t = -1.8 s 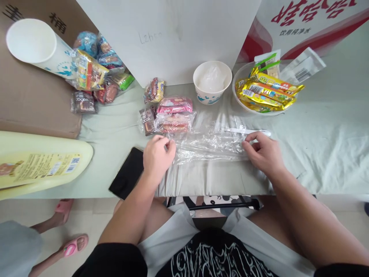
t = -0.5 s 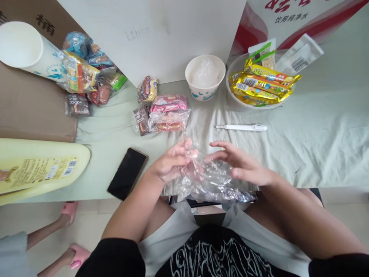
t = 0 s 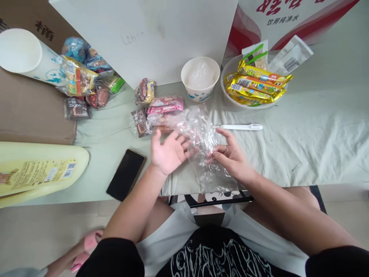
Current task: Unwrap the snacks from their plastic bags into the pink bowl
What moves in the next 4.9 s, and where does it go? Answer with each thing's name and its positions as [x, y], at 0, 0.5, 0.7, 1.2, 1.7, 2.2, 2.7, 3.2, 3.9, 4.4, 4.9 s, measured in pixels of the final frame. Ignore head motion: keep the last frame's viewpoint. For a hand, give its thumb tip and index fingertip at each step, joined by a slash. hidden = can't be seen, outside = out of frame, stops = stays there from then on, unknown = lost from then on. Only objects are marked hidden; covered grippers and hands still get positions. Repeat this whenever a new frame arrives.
clear plastic bag: [205, 146] [202, 144] [202, 147] [200, 151] [202, 157] [205, 151] [206, 156] [202, 143] [202, 153] [193, 85] hidden
left hand: [162, 126]/[190, 132] [199, 147]/[195, 154] [198, 151]/[197, 152] [193, 152]/[191, 151] [189, 152]/[193, 139] [186, 140]/[181, 135] [187, 147]/[189, 148] [183, 145]/[181, 147] [198, 146]/[203, 142] [199, 82]/[197, 82] unknown
right hand: [210, 154]/[213, 131] [206, 155]/[215, 126] [214, 148]/[214, 129] [213, 150]/[210, 147] [210, 159]/[215, 137] [210, 151]/[214, 156] [223, 144]/[220, 150] [213, 147]/[219, 142] [216, 143]/[213, 149] [214, 152]/[213, 159] [225, 141]/[223, 146]

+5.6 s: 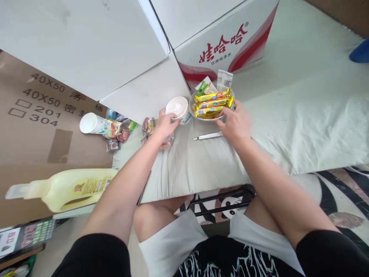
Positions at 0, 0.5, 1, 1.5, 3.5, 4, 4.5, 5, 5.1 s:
white paper cup with plastic inside: [178, 110] [243, 75] [293, 25] outside hidden hidden hidden hidden hidden
clear bowl of yellow snack packets: [212, 103] [299, 84] [330, 56] [308, 10] hidden hidden hidden [233, 51] [233, 51]
white paper cup with blue leaves: [91, 124] [91, 124] hidden hidden hidden [109, 97] [104, 96] [91, 95] [112, 102]
pink plastic bowl: hidden hidden hidden hidden hidden [137, 100] [129, 108] [116, 119] [116, 113]
left hand: [179, 121]/[178, 119] [240, 86]/[236, 88] [271, 51]/[276, 39] [242, 86]/[245, 80] unknown
right hand: [214, 119]/[219, 119] [292, 109]/[297, 110] [314, 84]/[320, 89] [288, 37]/[298, 35] unknown

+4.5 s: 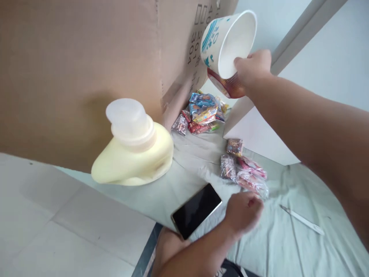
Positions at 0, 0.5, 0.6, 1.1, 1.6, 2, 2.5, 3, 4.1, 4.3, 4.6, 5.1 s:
white paper cup with blue leaves: [240, 87] [313, 106] [328, 133] outside [363, 216] [305, 200] [288, 172] stops
pink plastic bowl: [225, 107] [230, 113] [239, 111] [359, 145] [324, 179] [340, 194] [339, 198] stops
bunch of bagged assorted snacks: hidden [223, 113] [220, 119] [211, 138] stops
clear plastic snack bag: [253, 183] [253, 183] [253, 183] [253, 183] [253, 183] [253, 183] [250, 174] [257, 176] [275, 208] [274, 211] [268, 213] [272, 220]
pink sausage pack: hidden hidden hidden hidden [252, 180] [252, 180] [256, 180] [260, 180] [288, 219] [286, 224] [274, 222] [279, 222]
left hand: [258, 204]/[255, 214] [249, 190]/[251, 202] [248, 188]/[251, 199] [256, 191]/[254, 199] [270, 207]/[267, 213] [268, 207]/[265, 212] [265, 187]/[262, 194] [252, 185]/[253, 191] [279, 200]/[265, 190] unknown

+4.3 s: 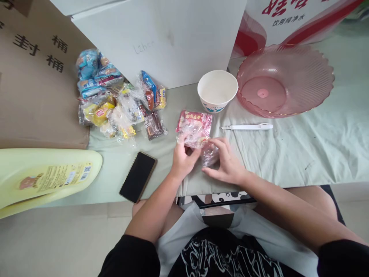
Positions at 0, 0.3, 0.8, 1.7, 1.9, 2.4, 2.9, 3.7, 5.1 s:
clear plastic snack bag: [201, 146] [199, 151] [207, 154] [194, 141] [197, 142] [204, 140] [203, 138] hidden [211, 148]
pink sausage pack: [208, 154] [200, 157] [208, 154] [192, 139] [193, 140] [202, 139] [201, 137] hidden [211, 154]
white utility knife: [248, 127] [248, 127] [248, 127] [242, 128] [228, 156] [226, 136] [211, 143] [246, 127] [256, 135]
right hand: [205, 163]/[208, 140] [208, 161]/[201, 150] [210, 158]/[210, 148] [240, 137]/[238, 132] [215, 166]/[214, 149] [214, 144]/[217, 144] [214, 151]/[221, 153] [251, 133]/[249, 128] [234, 147]/[232, 149]

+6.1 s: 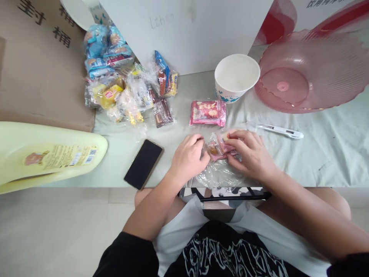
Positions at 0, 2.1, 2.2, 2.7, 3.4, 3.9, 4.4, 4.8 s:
clear plastic snack bag: [214, 163] [225, 155] [232, 152] [238, 145] [240, 143] [220, 147] [232, 157] [221, 146]
pink sausage pack: [221, 152] [341, 66] stops
small orange and pink snack packet: [217, 146] [280, 81] stops
left hand: [207, 149]/[209, 145] [199, 132]/[196, 138] [198, 131]/[198, 136] [222, 171]/[220, 158] [208, 143]/[210, 145] [186, 135]/[189, 149] [214, 169]/[198, 175] [200, 147]/[198, 159]

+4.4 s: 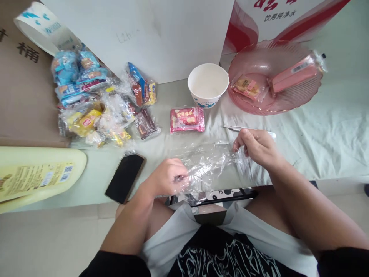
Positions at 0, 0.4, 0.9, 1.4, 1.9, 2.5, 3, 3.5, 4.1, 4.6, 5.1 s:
clear plastic snack bag: [208, 165] [197, 154] [200, 153] [200, 146] [196, 145] [198, 144] [198, 166] [211, 183] [200, 158] [203, 155] [195, 170]
left hand: [192, 178]/[178, 185] [177, 158]/[177, 169] [180, 168]/[168, 177] [168, 146]/[165, 158] [165, 145]/[161, 154] [166, 144]/[166, 148] [182, 170]/[175, 164] [187, 171]/[184, 155] [199, 156]/[201, 157] [197, 153]/[200, 145] [187, 145]/[191, 155]
right hand: [240, 129]/[240, 150] [228, 147]/[230, 146] [233, 131]/[237, 138] [229, 132]/[234, 138] [225, 140]/[231, 131] [227, 138]/[227, 131] [219, 155]/[216, 142] [207, 182]/[209, 183] [199, 155]/[202, 148] [208, 148]/[198, 146] unknown

